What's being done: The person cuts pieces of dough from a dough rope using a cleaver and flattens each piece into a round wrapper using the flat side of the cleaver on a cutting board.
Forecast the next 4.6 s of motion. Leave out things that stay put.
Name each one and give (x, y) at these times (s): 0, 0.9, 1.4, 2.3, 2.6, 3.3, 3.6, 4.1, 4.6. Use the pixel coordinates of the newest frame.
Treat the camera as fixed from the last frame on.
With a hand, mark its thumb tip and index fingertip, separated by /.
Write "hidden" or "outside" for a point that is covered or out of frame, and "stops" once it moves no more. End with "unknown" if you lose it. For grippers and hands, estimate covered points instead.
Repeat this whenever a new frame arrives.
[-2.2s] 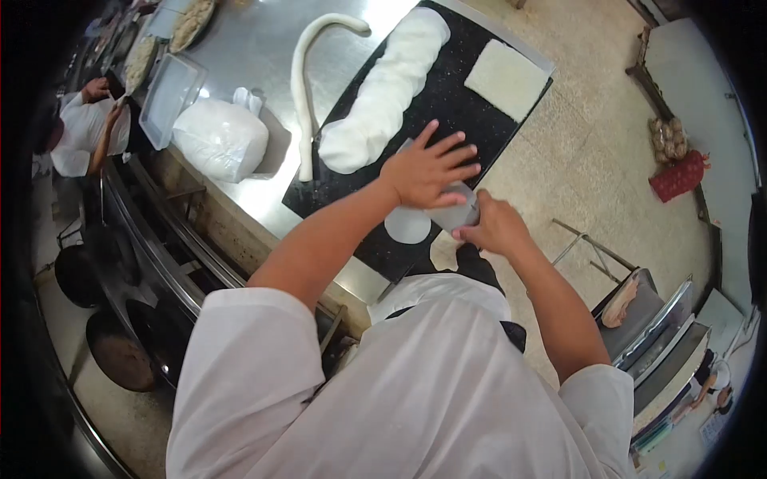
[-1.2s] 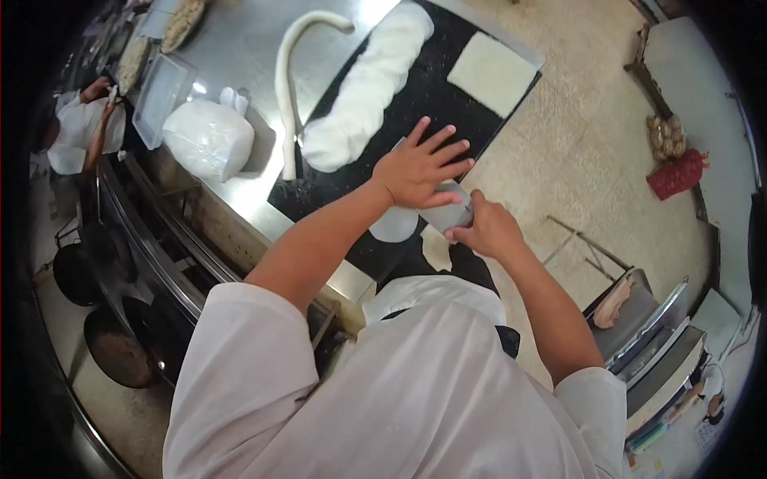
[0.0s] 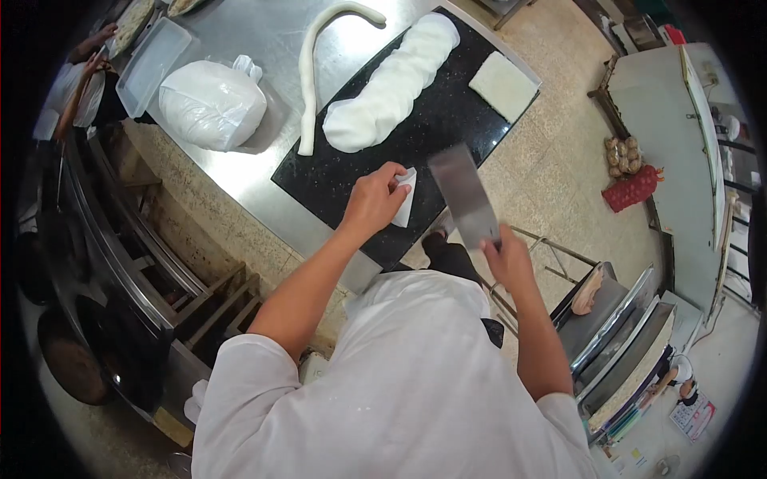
steel cleaver with black handle: (467, 201) (534, 89) (402, 171) (571, 146) (505, 129) (443, 237) (451, 182) (455, 184) (463, 186)
long dough rope: (307, 54) (305, 54) (344, 108) (339, 89) stops
left hand: (411, 185)/(402, 173) (312, 147)/(293, 142) (320, 204)/(311, 196) (450, 206)/(455, 170) (457, 187)/(458, 151) (452, 240)/(465, 205) (464, 170)/(479, 137) (464, 169)/(475, 135) (474, 170)/(485, 137)
right hand: (480, 242)/(494, 232) (523, 122)/(521, 127) (439, 208)/(441, 202) (563, 179)/(550, 178) (506, 148)/(503, 160) (449, 258)/(457, 234) (452, 203)/(470, 182) (458, 210)/(475, 186) (467, 208)/(481, 180)

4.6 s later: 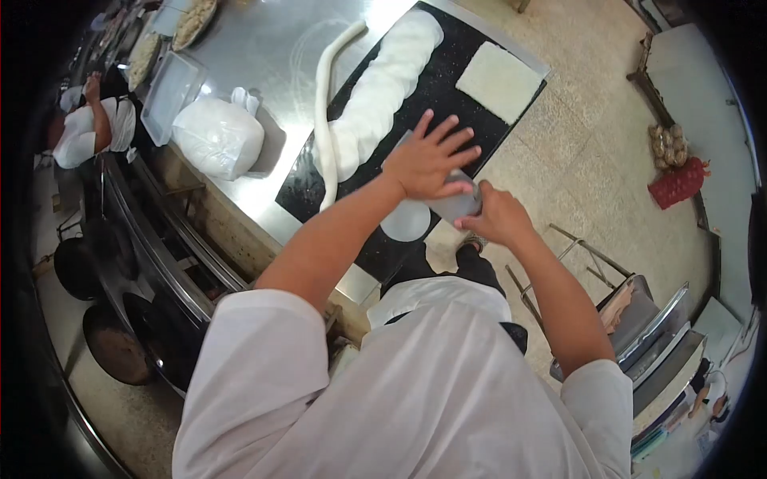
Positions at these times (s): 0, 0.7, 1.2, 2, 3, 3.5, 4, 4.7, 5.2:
steel cleaver with black handle: (453, 201) (458, 191) (457, 196) (412, 178) (367, 186) (367, 186) (390, 186) (379, 189) (377, 191)
long dough rope: (321, 108) (321, 108) (321, 108) (321, 108) (322, 118) (303, 115) (295, 121) stops
bunch of overlapping dough wrappers: (358, 127) (358, 127) (358, 127) (358, 127) (358, 127) (358, 127) (380, 129) (378, 140) (383, 142)
round dough wrapper: (405, 219) (405, 219) (390, 216) (363, 217) (412, 174) (321, 165) hidden hidden hidden
left hand: (465, 183)/(476, 144) (467, 162)/(454, 116) (394, 203)/(391, 191) (354, 213)/(345, 201) (318, 204)/(307, 195) (299, 202)/(283, 196) (376, 91)/(376, 68) (376, 96)/(372, 86) (376, 113)/(370, 100)
right hand: (460, 223)/(481, 190) (460, 223)/(484, 205) (475, 231)/(489, 222) (452, 155)/(435, 139) (406, 168)/(405, 156) (336, 159)/(335, 135) (434, 158)/(420, 148) (415, 156)/(408, 145) (417, 157)/(408, 143)

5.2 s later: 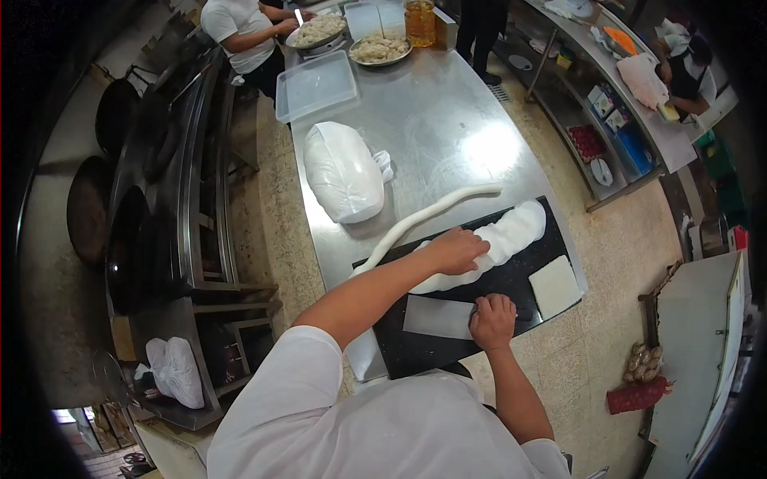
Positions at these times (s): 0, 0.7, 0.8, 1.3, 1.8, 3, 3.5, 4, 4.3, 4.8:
steel cleaver with black handle: (445, 319) (444, 318) (444, 318) (445, 317) (449, 316) (456, 319) (447, 318) (447, 319) (454, 323) (509, 309)
bunch of overlapping dough wrappers: (449, 275) (431, 180) (394, 75) (312, 76) stops
bunch of overlapping dough wrappers: (513, 229) (513, 229) (513, 229) (513, 229) (504, 235) (510, 243) (413, 78) (333, 80) stops
left hand: (473, 263)/(476, 252) (387, 132)/(395, 103) (336, 42)/(324, 21) (374, 88)/(366, 79) (526, 201)/(527, 188) (535, 221)/(533, 213) (398, 35)/(385, 45) (352, 89)/(353, 85) (374, 266)/(366, 248) (371, 282)/(364, 266)
right hand: (478, 309)/(479, 297) (477, 310)/(479, 298) (478, 310)/(479, 298) (479, 308)/(480, 297) (477, 307)/(481, 299) (477, 308)/(481, 297) (479, 307)/(480, 298) (480, 306)/(481, 297) (491, 320)/(489, 299) (521, 350)/(529, 336)

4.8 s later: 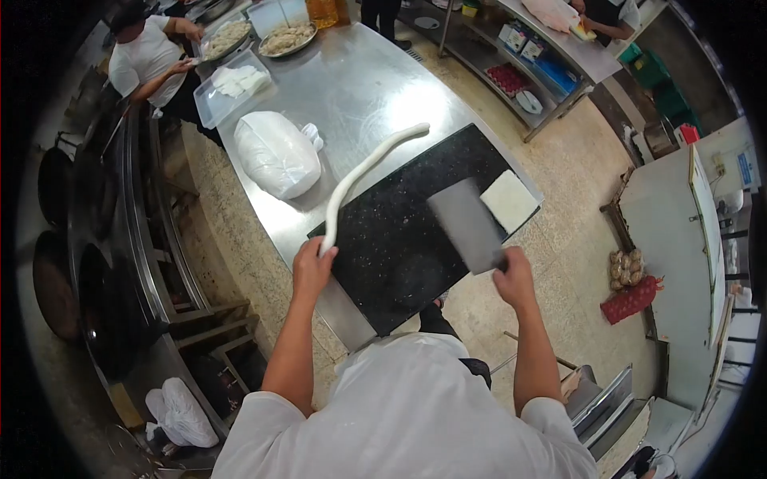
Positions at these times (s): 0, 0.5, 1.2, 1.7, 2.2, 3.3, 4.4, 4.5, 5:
steel cleaver with black handle: (470, 229) (472, 239) (412, 300) (521, 213) (409, 331) (431, 310) (442, 292) (440, 286) (450, 286)
left hand: (329, 247)/(318, 234) (344, 260)/(335, 253) (340, 279)/(334, 274) (441, 292)/(447, 261) (430, 315)/(448, 285) (443, 305)/(459, 281) (457, 281)/(471, 255) (456, 277)/(473, 251) (467, 278)/(484, 250)
right hand: (497, 268)/(500, 252) (474, 275)/(476, 273) (441, 325)/(445, 319) (528, 231)/(520, 234) (419, 333)/(424, 330) (433, 329)/(454, 314) (442, 308)/(462, 293) (438, 302)/(458, 289) (452, 299)/(472, 289)

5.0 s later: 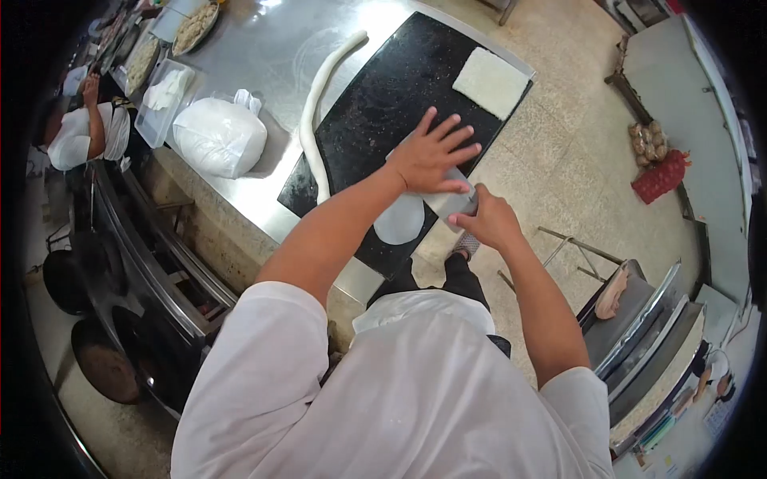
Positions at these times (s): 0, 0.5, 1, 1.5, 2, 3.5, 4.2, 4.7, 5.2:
steel cleaver with black handle: (448, 201) (453, 265) (417, 249) (514, 124) (422, 160) (426, 258) (432, 211) (441, 208) (448, 210)
round dough wrapper: (399, 219) (387, 223) (404, 211) (416, 49) stops
left hand: (465, 186)/(476, 147) (410, 212)/(395, 203) (404, 192)/(401, 177) (418, 93)/(401, 75) (324, 203)/(310, 203) (435, 233)/(443, 195) (442, 195)/(456, 158) (451, 192)/(461, 156) (457, 194)/(465, 160)
right hand: (456, 215)/(477, 197) (470, 300)/(485, 289) (436, 260)/(446, 243) (531, 154)/(533, 162) (448, 194)/(455, 195) (440, 251)/(449, 249) (441, 223)/(459, 206) (445, 226)/(466, 205) (454, 228)/(474, 205)

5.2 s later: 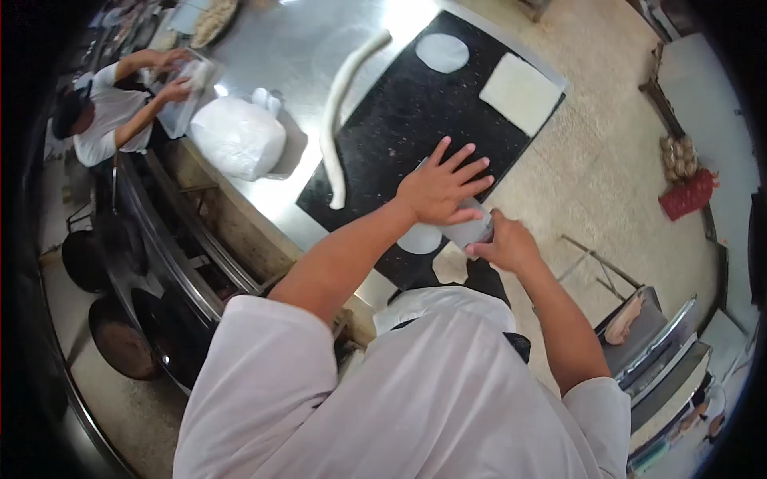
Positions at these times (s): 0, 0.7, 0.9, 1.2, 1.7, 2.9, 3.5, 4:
steel cleaver with black handle: (466, 228) (455, 232) (451, 259) (470, 201) (475, 230) (518, 122) (352, 199) (516, 230)
round dough wrapper: (419, 237) (419, 237) (419, 237) (419, 237) (412, 235) (434, 58) stops
left hand: (477, 212)/(488, 177) (475, 217)/(488, 177) (466, 250)/(481, 212) (488, 187)/(496, 138) (423, 223)/(417, 209) (345, 198)/(328, 193) (330, 200)/(325, 195) (431, 242)/(428, 209)
right hand: (471, 246)/(494, 222) (460, 254)/(479, 234) (454, 274)/(474, 254) (472, 224)/(498, 207) (485, 272)/(500, 266) (521, 151)/(519, 155) (391, 228)/(399, 222) (527, 271)/(527, 276)

